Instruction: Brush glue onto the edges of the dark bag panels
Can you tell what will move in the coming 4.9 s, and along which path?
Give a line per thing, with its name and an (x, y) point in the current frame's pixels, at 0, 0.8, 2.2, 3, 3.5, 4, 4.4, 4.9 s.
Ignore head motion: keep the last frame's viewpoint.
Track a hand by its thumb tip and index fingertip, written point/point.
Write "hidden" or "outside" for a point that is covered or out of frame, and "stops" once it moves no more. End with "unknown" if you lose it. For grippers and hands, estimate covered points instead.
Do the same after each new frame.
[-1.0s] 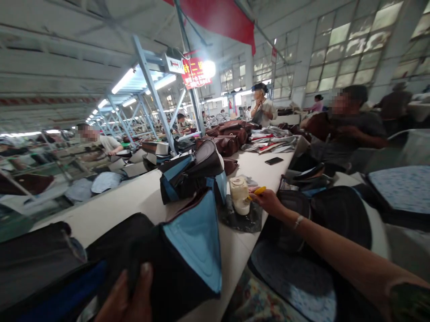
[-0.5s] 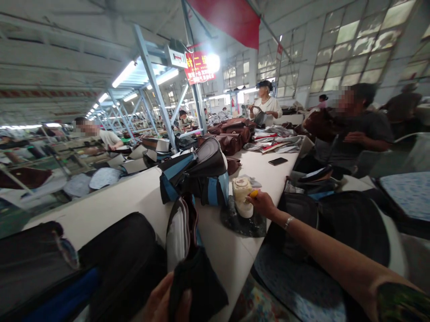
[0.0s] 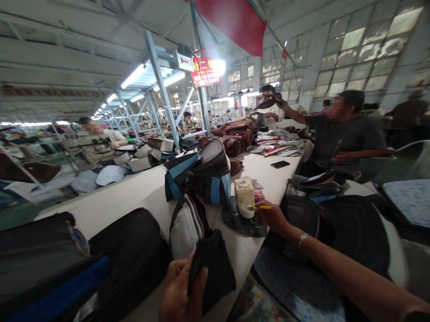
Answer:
yellow-handled glue brush: (262, 207) (238, 221) (251, 205) (220, 221) (233, 262) (219, 256) (208, 250) (181, 248)
black and light-blue bag panel: hidden (205, 251) (203, 251) (205, 256) (187, 294) (177, 297) (185, 300) (188, 295)
right hand: (257, 211)/(255, 211) (228, 226)/(230, 226) (238, 210)/(239, 213) (223, 230)/(231, 233) (231, 236)/(236, 242) unknown

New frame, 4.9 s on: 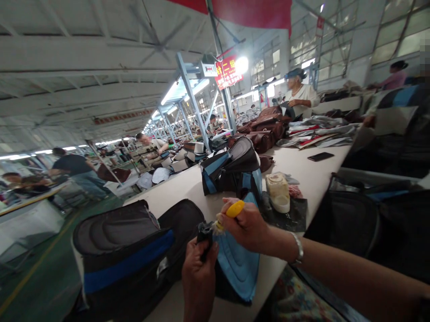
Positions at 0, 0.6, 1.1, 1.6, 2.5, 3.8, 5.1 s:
yellow-handled glue brush: (228, 215) (290, 170) (296, 220) (287, 232) (280, 208) (264, 230) (277, 219)
black and light-blue bag panel: (234, 255) (237, 254) (252, 245) (249, 248) (251, 258) (246, 246) (250, 268)
left hand: (217, 245)/(215, 241) (210, 240)/(209, 237) (228, 208)/(222, 201) (259, 263)/(260, 267) (251, 259)/(244, 248) (249, 251)/(251, 243) (220, 245)/(216, 242)
right hand: (225, 215)/(228, 224) (289, 164)/(288, 169) (303, 209)/(307, 221) (294, 219)/(294, 227) (264, 218)/(268, 222) (253, 236)/(266, 240) (272, 200)/(278, 207)

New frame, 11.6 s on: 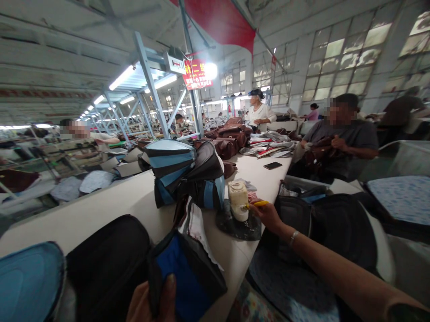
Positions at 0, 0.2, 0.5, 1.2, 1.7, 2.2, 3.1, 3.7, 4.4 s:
yellow-handled glue brush: (257, 204) (261, 211) (258, 186) (225, 238) (235, 232) (214, 237) (240, 237) (192, 307) (167, 260)
dark bag panel with blue stripe: hidden (191, 270) (200, 270) (204, 274) (200, 276) (196, 276) (193, 299) (160, 315) outside
right hand: (252, 207)/(250, 208) (253, 209)/(255, 214) (252, 186)/(249, 187) (214, 255)/(218, 254) (225, 245)/(227, 244) (210, 252)/(223, 251) (235, 215)/(239, 221) (194, 269)/(192, 284) (156, 271)/(164, 275)

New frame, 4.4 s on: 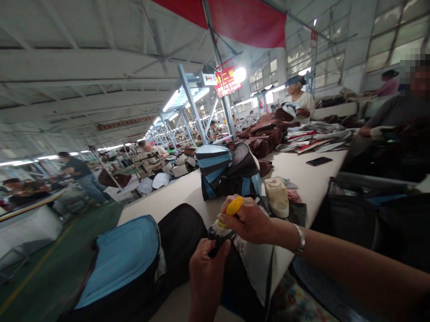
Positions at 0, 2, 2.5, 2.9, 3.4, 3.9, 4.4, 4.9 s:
yellow-handled glue brush: (228, 214) (307, 193) (285, 194) (291, 207) (289, 211) (248, 217) (237, 213) (247, 209)
dark bag panel with blue stripe: (243, 268) (239, 240) (238, 240) (238, 240) (238, 240) (242, 241) stops
left hand: (228, 241)/(225, 251) (229, 250)/(226, 241) unknown
right hand: (223, 217)/(227, 221) (303, 191)/(301, 197) (280, 197)/(283, 197) (285, 207)/(283, 207) (282, 212)/(280, 212) (245, 224)/(246, 223) (232, 219)/(237, 222) (240, 219)/(242, 219)

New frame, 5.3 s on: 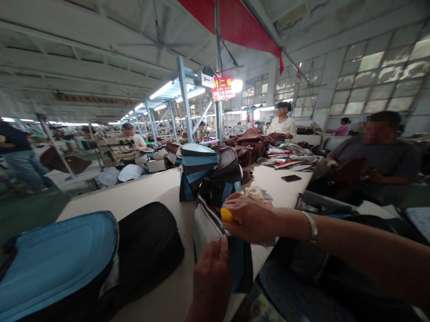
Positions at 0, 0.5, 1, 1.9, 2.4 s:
yellow-handled glue brush: (226, 217) (219, 213) (223, 213) (233, 213) (201, 248)
dark bag panel with blue stripe: (223, 248) (225, 252) (210, 257) (204, 282) (204, 288)
left hand: (221, 251)/(226, 238) (225, 254)/(231, 244) (196, 256)/(192, 248) (185, 265)/(184, 252) (184, 266)/(182, 250)
right hand: (225, 221)/(233, 223) (218, 221)/(223, 223) unknown

